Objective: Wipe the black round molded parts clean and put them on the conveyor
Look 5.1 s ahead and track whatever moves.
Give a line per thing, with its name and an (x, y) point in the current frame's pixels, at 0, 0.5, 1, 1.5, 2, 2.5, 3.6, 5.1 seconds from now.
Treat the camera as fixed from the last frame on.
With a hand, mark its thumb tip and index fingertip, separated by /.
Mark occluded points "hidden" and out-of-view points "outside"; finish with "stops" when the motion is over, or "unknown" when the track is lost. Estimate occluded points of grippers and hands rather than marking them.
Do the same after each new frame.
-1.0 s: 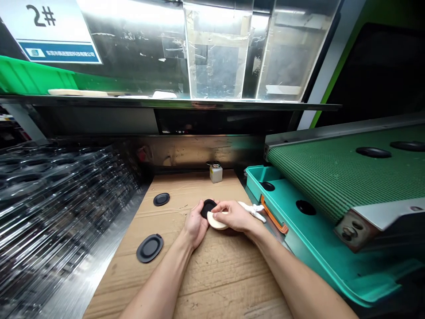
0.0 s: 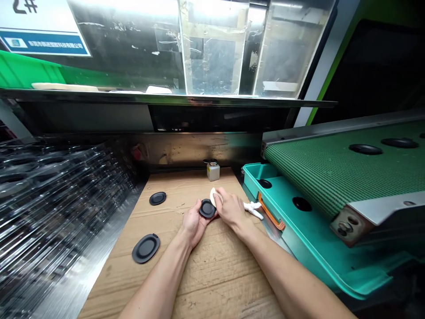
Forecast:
black round molded part: (207, 209) (205, 207) (204, 204) (203, 204) (207, 203) (204, 207) stops
white half-round sponge pad: (214, 197) (211, 197) (203, 207) (223, 195) (207, 219) (210, 211) (220, 204) (215, 201)
left hand: (202, 201)/(209, 199) (201, 200)/(209, 198) (202, 199)/(211, 195) (198, 199)/(205, 196) (202, 199)/(208, 196) (203, 199)/(211, 198) (190, 199)/(200, 193) (198, 196)/(205, 195)
right hand: (213, 201)/(212, 198) (210, 202)/(212, 201) (208, 203)/(209, 200) (224, 193)/(223, 189) (207, 208)/(205, 209) (212, 202)/(210, 202) (222, 200)/(221, 196) (216, 199)/(216, 195)

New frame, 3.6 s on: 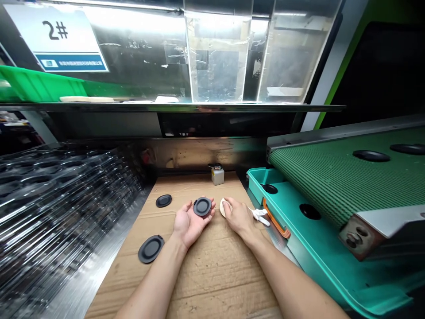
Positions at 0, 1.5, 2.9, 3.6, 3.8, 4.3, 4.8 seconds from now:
black round molded part: (203, 206) (205, 207) (196, 200) (198, 202) (204, 206) (204, 207) (207, 212)
white half-round sponge pad: (224, 207) (218, 204) (217, 215) (217, 215) (218, 219) (222, 215) (216, 210)
left hand: (194, 202)/(204, 196) (201, 199)/(209, 198) (185, 195)/(203, 197) (209, 203)/(202, 194) (217, 209)/(200, 190) (216, 214)/(195, 188) (201, 201)/(207, 199)
right hand: (225, 203)/(224, 199) (219, 202)/(219, 198) (218, 210)/(218, 208) (218, 210)/(218, 208) (219, 210)/(219, 208) (219, 211)/(218, 207) (218, 203)/(218, 201)

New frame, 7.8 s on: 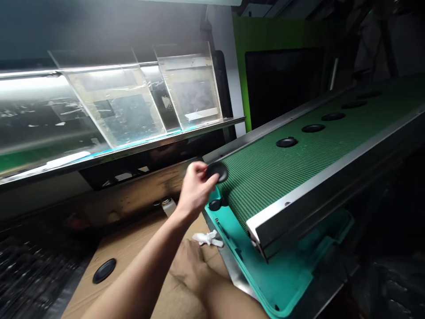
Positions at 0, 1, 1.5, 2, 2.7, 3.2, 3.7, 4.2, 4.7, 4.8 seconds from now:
black round molded part: (216, 173) (163, 259) (166, 264) (168, 265) (164, 256) (170, 256) (163, 261) (163, 257) (155, 257) (156, 260)
white half-round sponge pad: hidden (157, 272) (160, 264) (165, 260) (164, 264) (174, 261) (157, 266) (173, 249) (173, 276) (173, 276)
small tool wrapped in white cloth: (208, 238) (208, 238) (208, 238) (208, 238) (208, 238) (208, 238) (208, 238) (208, 238) (195, 243) (189, 244)
left hand: (218, 179)/(210, 168) (147, 257)/(160, 247) (151, 256)/(163, 248) (151, 256)/(161, 250) (145, 257)/(154, 250) (149, 256)/(157, 251) (149, 257)/(157, 252) (142, 260)/(151, 253) (132, 259)/(143, 253) (136, 258)/(147, 256)
right hand: (169, 254)/(174, 251) (152, 261)/(163, 242) (156, 255)/(165, 240) (157, 256)/(163, 243) (156, 258)/(159, 254) (160, 261)/(161, 258) (154, 260)/(153, 254) (168, 247)/(170, 240) (191, 242)/(194, 244) (185, 243)/(189, 247)

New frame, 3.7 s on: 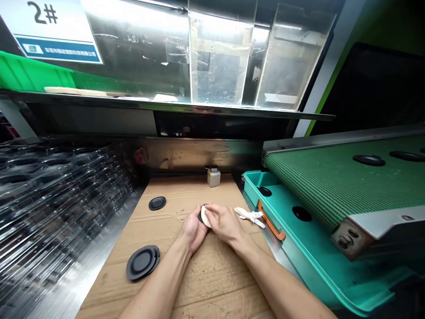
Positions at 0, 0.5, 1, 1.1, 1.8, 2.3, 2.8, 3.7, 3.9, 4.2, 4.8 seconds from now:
black round molded part: (202, 214) (202, 212) (196, 208) (197, 211) (208, 225) (210, 224) (209, 222) (191, 213) (191, 211) (194, 210) (201, 211)
white half-round sponge pad: (205, 215) (218, 208) (216, 229) (216, 229) (216, 229) (216, 229) (216, 229) (216, 229) (208, 222) (214, 207) (208, 207)
small tool wrapped in white cloth: (250, 216) (250, 216) (239, 212) (234, 211) (217, 217) hidden hidden hidden hidden hidden (241, 224)
left hand: (202, 205)/(210, 204) (196, 205)/(204, 203) (192, 200)/(200, 200) (194, 201)/(204, 203) (205, 211)/(214, 219) (209, 211)/(216, 220) (208, 210)/(213, 221) (190, 209)/(199, 206) (188, 208)/(197, 205) (190, 205)/(199, 202) (198, 205)/(207, 201)
right hand: (212, 209)/(208, 205) (222, 204)/(220, 200) (238, 209)/(239, 212) (233, 208)/(235, 213) (213, 216)/(213, 220) (213, 214)/(215, 218) (212, 214)/(214, 218) (223, 208)/(226, 215) (208, 228)/(212, 223) (209, 218)/(207, 207) (207, 220)/(203, 211)

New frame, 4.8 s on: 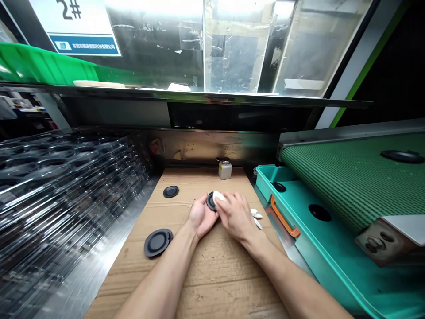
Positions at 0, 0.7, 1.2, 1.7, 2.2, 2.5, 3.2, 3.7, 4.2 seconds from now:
black round molded part: (212, 201) (197, 192) (199, 192) (209, 196) (211, 198) (212, 198) (202, 211) (149, 241) (173, 191)
white half-round sponge pad: (218, 198) (210, 218) (211, 219) hidden hidden hidden (214, 215) stops
left hand: (209, 195)/(218, 192) (190, 187)/(195, 185) (192, 185)/(200, 186) (220, 205)/(204, 180) (224, 204)/(205, 178) (225, 204)/(207, 179) (207, 219)/(203, 203) (152, 248)/(158, 217) (170, 198)/(175, 177)
right hand: (218, 209)/(213, 201) (208, 227)/(210, 221) (209, 226)/(211, 220) (214, 222)/(214, 217) (216, 222)/(216, 219) (216, 222)/(216, 218) (211, 223)/(211, 214) (212, 223)/(215, 218) (212, 224)/(214, 218)

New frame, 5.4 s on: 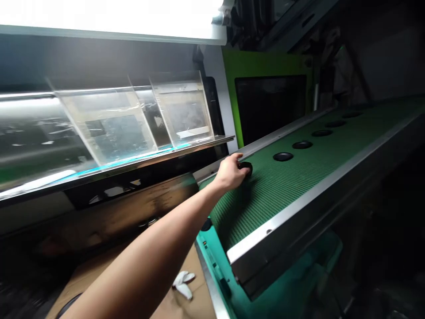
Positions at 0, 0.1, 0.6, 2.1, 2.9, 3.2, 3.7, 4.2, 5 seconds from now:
black round molded part: (245, 168) (201, 188) (126, 300) (136, 300) (139, 299) (143, 292) (139, 306) (136, 305) (136, 303)
white half-round sponge pad: outside outside (130, 298) (135, 288) outside outside (129, 298) (126, 298) (125, 312)
left hand: (249, 171)/(245, 159) (203, 188)/(205, 181) (118, 299)/(117, 284) (111, 296)/(128, 291) (115, 300)/(132, 292) (121, 297)/(136, 289) (122, 298)/(135, 288) (118, 301)/(130, 291) (119, 298)/(131, 285)

